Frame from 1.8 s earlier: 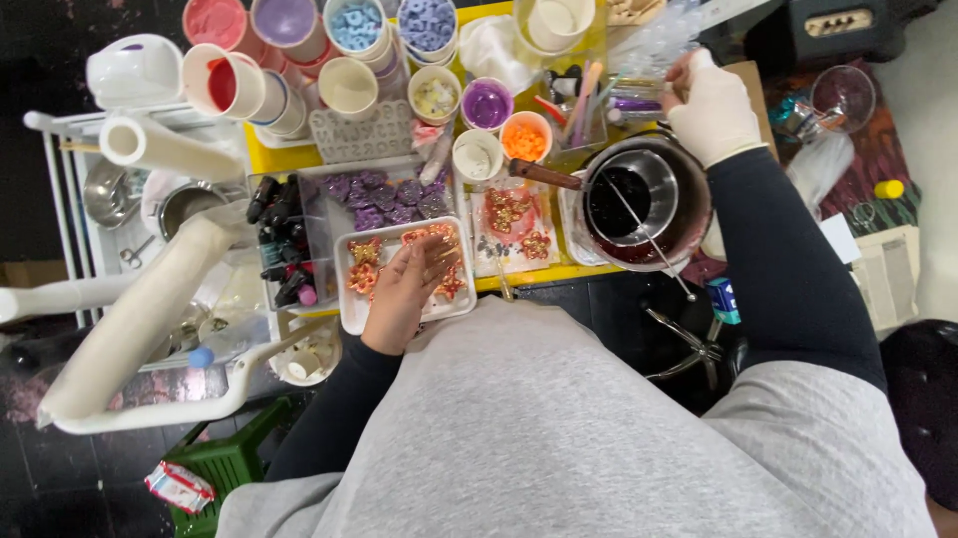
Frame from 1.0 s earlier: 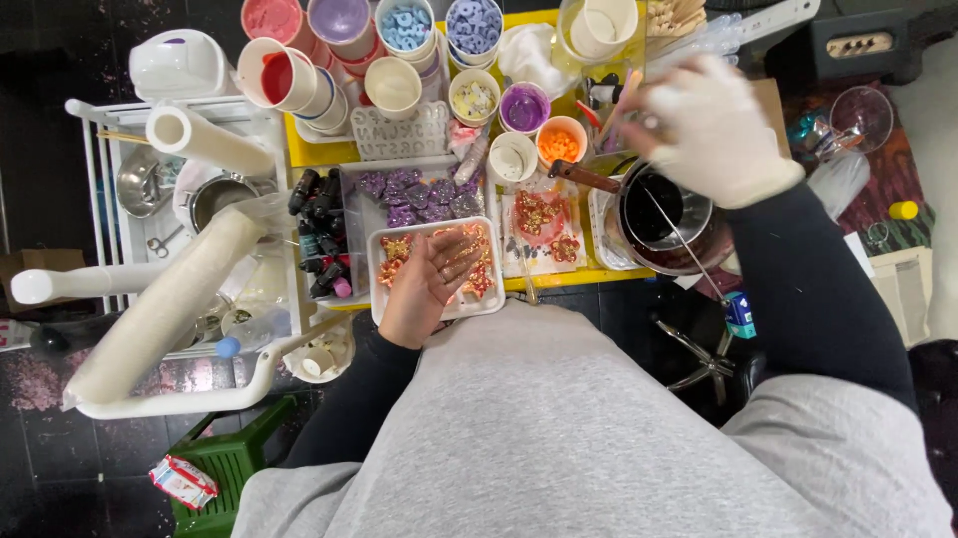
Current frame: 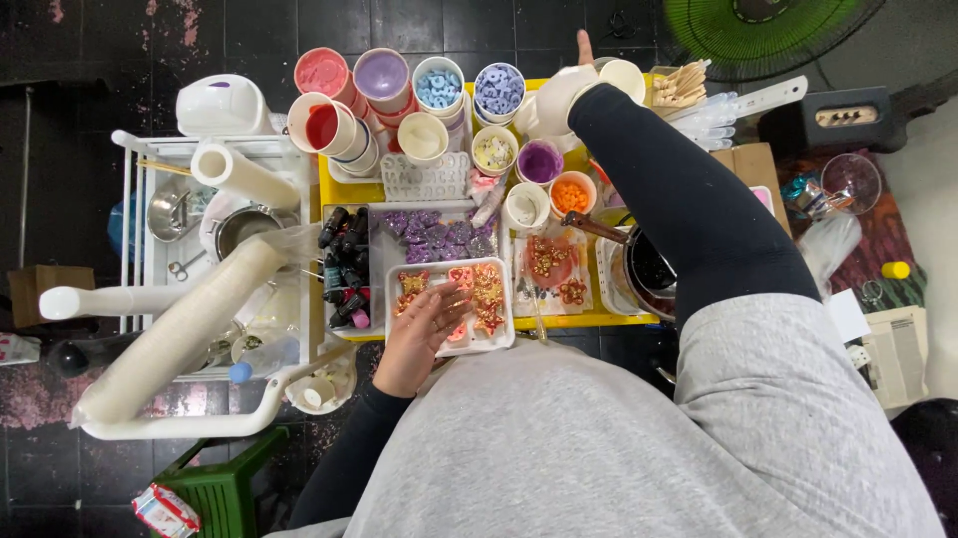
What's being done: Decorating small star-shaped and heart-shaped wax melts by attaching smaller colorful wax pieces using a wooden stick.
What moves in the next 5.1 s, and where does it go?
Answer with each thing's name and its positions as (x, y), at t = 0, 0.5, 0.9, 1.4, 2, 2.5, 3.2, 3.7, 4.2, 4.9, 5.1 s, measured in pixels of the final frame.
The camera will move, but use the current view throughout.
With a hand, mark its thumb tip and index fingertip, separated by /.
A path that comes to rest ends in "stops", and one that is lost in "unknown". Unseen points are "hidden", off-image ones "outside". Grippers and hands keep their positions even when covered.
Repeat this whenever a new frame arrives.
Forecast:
white tissue: (530, 115) (526, 105) (531, 59) (594, 212) (522, 276) (500, 283) (497, 277) (484, 287) (493, 278) (445, 320) (468, 288)
left hand: (434, 297)/(456, 285) (435, 294)/(456, 281) (441, 291)/(462, 280) (428, 255)/(493, 246) (395, 260)/(473, 243) (388, 268)/(465, 245) (411, 265)/(495, 262) (394, 276)/(477, 267) (474, 295)/(501, 296) (462, 280)/(476, 289) (458, 282)/(485, 277)
right hand: (544, 124)/(556, 112) (537, 128)/(536, 110) (539, 79)/(542, 57) (577, 223)/(573, 157) (522, 307)/(501, 274) (503, 317)/(473, 292) (508, 314)/(478, 277) (497, 333)/(467, 295) (507, 318)/(490, 290) (481, 352)/(438, 345) (492, 322)/(464, 304)

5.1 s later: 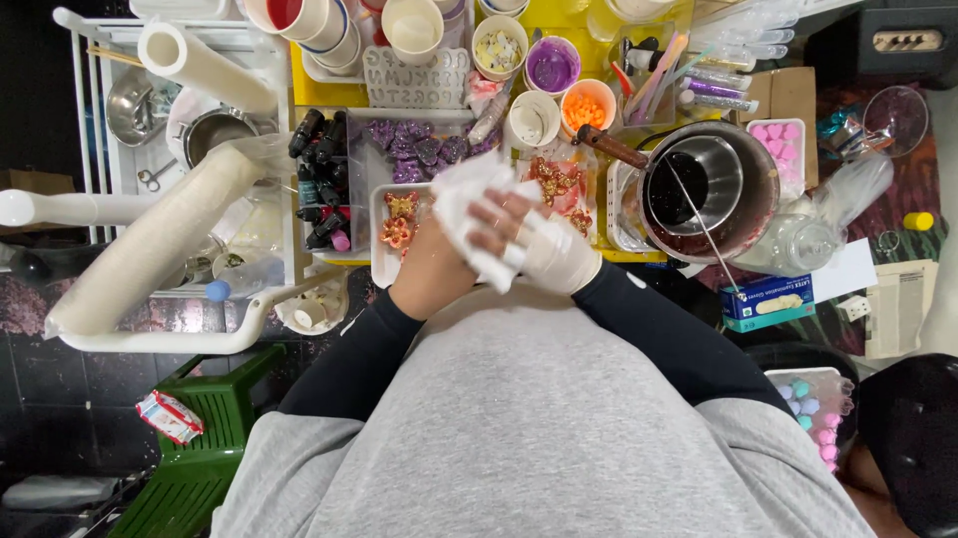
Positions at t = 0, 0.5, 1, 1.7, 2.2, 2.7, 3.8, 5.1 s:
white tissue: (476, 212) (457, 248) (525, 209) (579, 206) (514, 238) (481, 238) (446, 94) (398, 100)
left hand: (461, 202)/(492, 198) (409, 203)/(482, 203) (363, 212)/(457, 173) (496, 249)/(491, 190) (493, 244)/(483, 212) (492, 248)/(484, 211) (415, 92)/(413, 81) (464, 240)/(465, 225)
right hand: (498, 249)/(468, 229) (482, 284)/(446, 262) (546, 215)/(534, 198) (616, 204)/(571, 172) (528, 227)/(533, 211) (496, 285)/(487, 246) (551, 248)/(543, 228) (511, 261)/(518, 231)

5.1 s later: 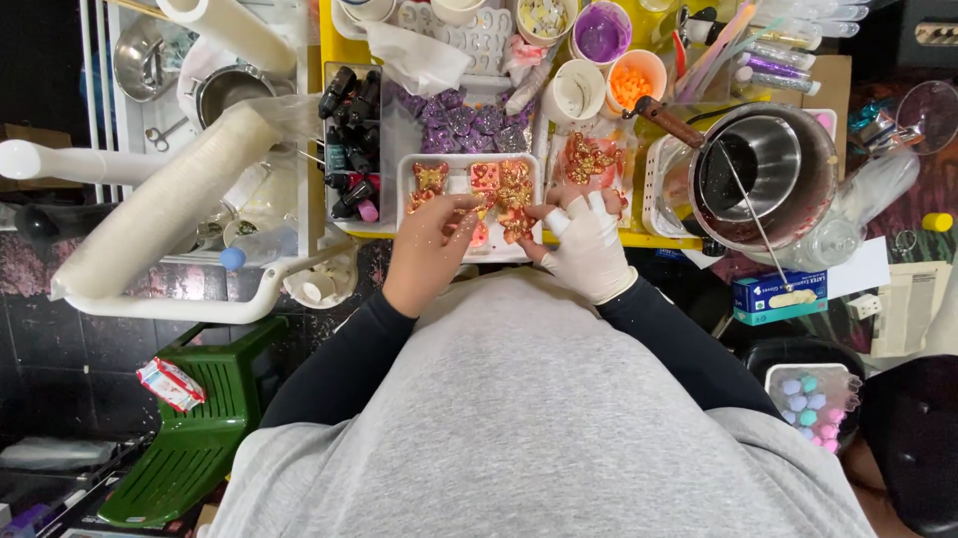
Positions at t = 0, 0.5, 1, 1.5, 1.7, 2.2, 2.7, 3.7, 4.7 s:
red and yellow star-shaped wax melt: (515, 224) (508, 221) (514, 208) (517, 217) (524, 215) (530, 200) (527, 199) (527, 210) (529, 210)
left hand: (476, 217)/(478, 201) (497, 229)/(513, 201) (500, 230)/(508, 190) (494, 205)/(524, 190) (497, 204)/(527, 187) (502, 200)/(519, 178) (529, 226)/(528, 198) (527, 237)/(523, 190) (533, 235)/(518, 185)
right hand: (523, 243)/(533, 212) (520, 239)/(524, 203) (539, 211)/(533, 187) (542, 209)/(525, 196) (549, 207)/(535, 200) (559, 183)/(551, 187) (554, 186)/(541, 185) (551, 191)/(538, 190) (561, 197)/(537, 208)

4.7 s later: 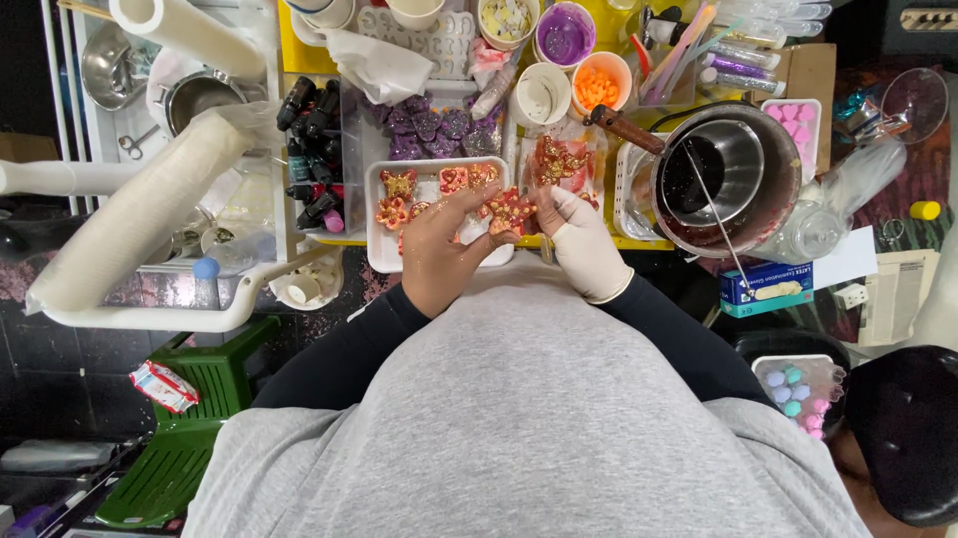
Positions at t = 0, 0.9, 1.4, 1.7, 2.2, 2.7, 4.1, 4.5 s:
red and yellow star-shaped wax melt: (509, 212) (516, 223) (498, 221) (481, 210) (451, 201) (449, 209) (488, 247) (491, 250)
left hand: (513, 238)/(495, 188) (516, 258)/(512, 191) (502, 244)/(489, 211) (470, 221)/(488, 217) (422, 199)/(475, 217) (431, 215)/(462, 221) (478, 269)/(484, 230) (479, 271)/(486, 230)
right hand: (540, 198)/(518, 210) (537, 209)/(530, 216) (520, 207)/(520, 216) (531, 198)/(527, 215) (501, 228)/(507, 227) (479, 241)/(479, 231) (497, 236)/(495, 223) (498, 230)/(501, 222)

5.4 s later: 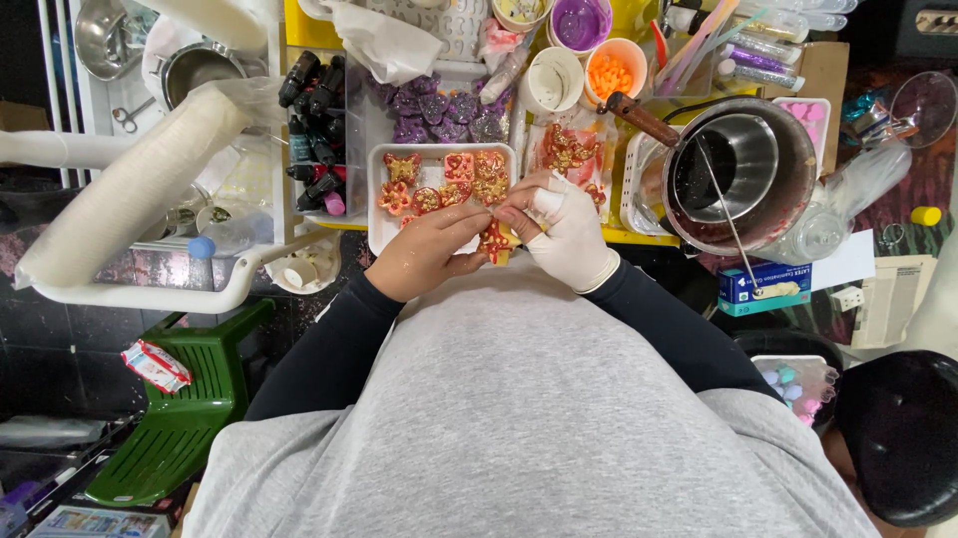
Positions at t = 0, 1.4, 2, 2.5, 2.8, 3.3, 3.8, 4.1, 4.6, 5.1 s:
red and yellow star-shaped wax melt: (498, 239) (489, 209) (487, 220) (487, 225) (482, 221) (481, 215) (488, 224) (490, 235) (500, 249) (508, 253)
left hand: (487, 258)/(495, 218) (483, 232)/(478, 215) (487, 235)/(478, 221) (481, 237)/(479, 230) (468, 231)/(483, 226) (458, 217)/(489, 220) (472, 233)/(486, 196) (472, 245)/(465, 180) (474, 255)/(487, 216) (473, 256)/(495, 234)
right hand: (499, 216)/(508, 208) (505, 210)/(507, 189) (493, 218)/(507, 207) (507, 205)/(508, 206) (501, 224)/(503, 212) (516, 200)/(507, 196) (510, 216)/(503, 206) (508, 230)/(497, 204) (512, 265)/(509, 246) (508, 258)/(519, 249)

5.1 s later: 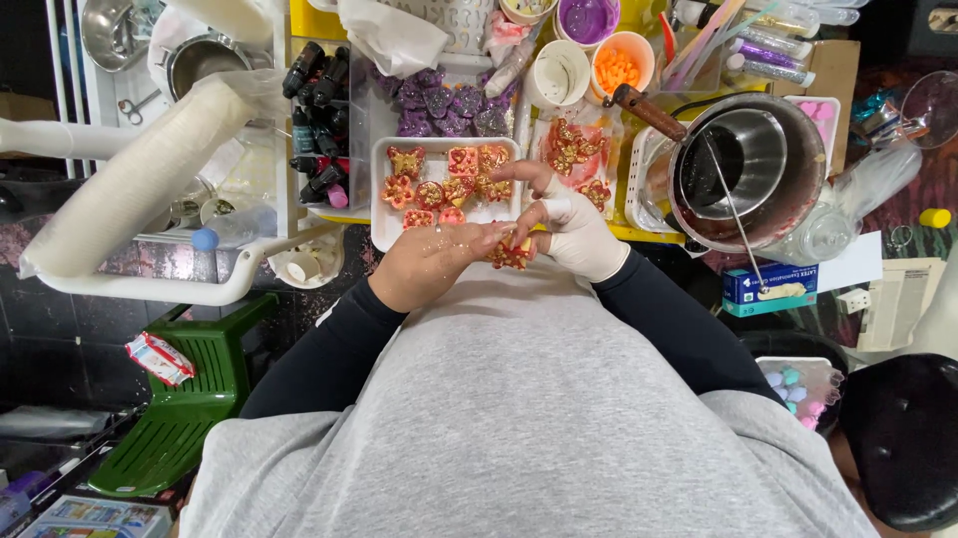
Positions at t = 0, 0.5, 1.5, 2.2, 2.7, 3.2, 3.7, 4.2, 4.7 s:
red and yellow star-shaped wax melt: (512, 251) (511, 247) (484, 238) (510, 212) (497, 227) (498, 231) (497, 229) (464, 218) (462, 220)
left hand: (477, 254)/(499, 232) (481, 252)/(501, 234) (457, 243)/(472, 222) (498, 241)/(491, 196) (491, 237)/(478, 213) (501, 249)/(484, 215) (504, 243)/(484, 219) (469, 228)/(452, 214) (462, 226)/(447, 208)
right hand: (512, 256)/(523, 247) (509, 247)/(515, 239) (516, 225)/(512, 212) (527, 217)/(521, 200) (495, 258)/(501, 224) (495, 252)/(499, 233) (497, 248)/(512, 238) (497, 237)/(505, 229) (491, 236)/(499, 218)

